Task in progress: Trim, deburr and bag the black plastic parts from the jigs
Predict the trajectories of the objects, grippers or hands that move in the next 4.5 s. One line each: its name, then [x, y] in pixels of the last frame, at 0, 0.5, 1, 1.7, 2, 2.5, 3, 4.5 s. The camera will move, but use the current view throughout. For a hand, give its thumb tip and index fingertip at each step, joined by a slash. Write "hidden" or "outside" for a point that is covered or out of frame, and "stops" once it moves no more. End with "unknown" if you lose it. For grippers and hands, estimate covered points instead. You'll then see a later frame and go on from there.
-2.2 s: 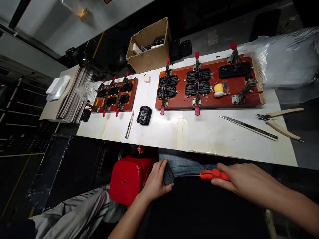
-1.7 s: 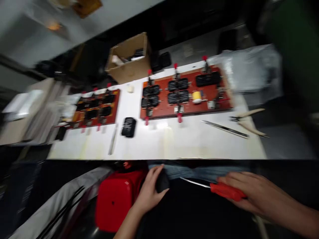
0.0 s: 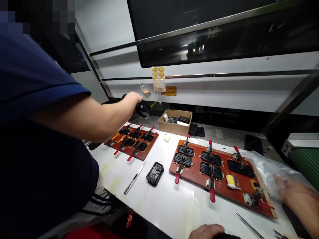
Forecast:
black plastic cover: [231, 237] [230, 234] [243, 228] [243, 233] [241, 232] [233, 224] [229, 223] outside
small clear plastic bag: hidden [287, 182] outside outside outside outside outside outside
right hand: [274, 180]/[272, 183] [293, 194]/[286, 194] outside outside outside outside outside outside

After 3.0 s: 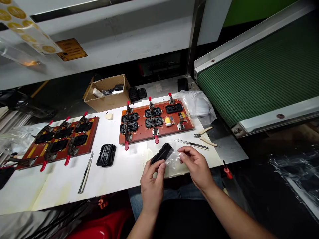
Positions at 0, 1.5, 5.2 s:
black plastic cover: [162, 154] [161, 169] hidden
small clear plastic bag: [174, 161] [167, 164] hidden
left hand: [163, 164]/[164, 163] [159, 172]/[158, 165] unknown
right hand: [181, 153]/[179, 151] [168, 171]/[159, 168] [235, 97]/[224, 94]

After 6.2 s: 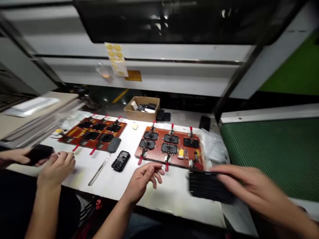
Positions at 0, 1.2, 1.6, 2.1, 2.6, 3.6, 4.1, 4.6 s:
black plastic cover: [210, 187] [201, 146] [194, 152] [195, 154] stops
red-handled toggle clamp: [193, 160] [193, 160] [193, 160] [193, 160] [193, 160] [196, 165] [197, 167] [197, 169]
left hand: [155, 164]/[162, 166] [166, 175]/[172, 175] [166, 179]/[168, 179] [166, 179]/[168, 178] [166, 179]/[168, 178] [165, 179]/[168, 178] [150, 173]/[151, 167] [164, 188]/[166, 186]
right hand: [211, 172]/[203, 168] [212, 147]/[217, 143] [202, 153]/[203, 149] [203, 155]/[203, 151] [204, 155]/[201, 152] [194, 171]/[201, 182] [186, 130]/[191, 131] [195, 123]/[196, 128]

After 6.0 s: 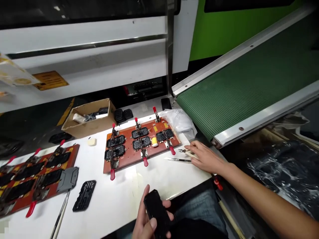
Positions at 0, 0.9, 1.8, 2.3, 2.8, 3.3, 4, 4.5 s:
black plastic cover: [157, 212] [140, 220] [140, 219] [104, 177] [66, 131] [157, 210] [161, 210] [171, 225]
cream-handled flush cutters: [188, 151] [143, 221] [187, 148] [188, 152] stops
slim metal craft knife: [179, 160] [179, 160] [179, 160] [168, 184] [168, 181] [164, 214] [163, 220] [174, 187]
left hand: [152, 213]/[147, 187] [126, 232]/[129, 197] [141, 221]/[140, 199] unknown
right hand: [193, 158]/[184, 148] [144, 228]/[141, 222] [184, 153]/[184, 146] [173, 184]/[166, 182] [170, 185]/[162, 179] [171, 218]/[154, 214] [171, 222]/[155, 217] [169, 193]/[168, 191]

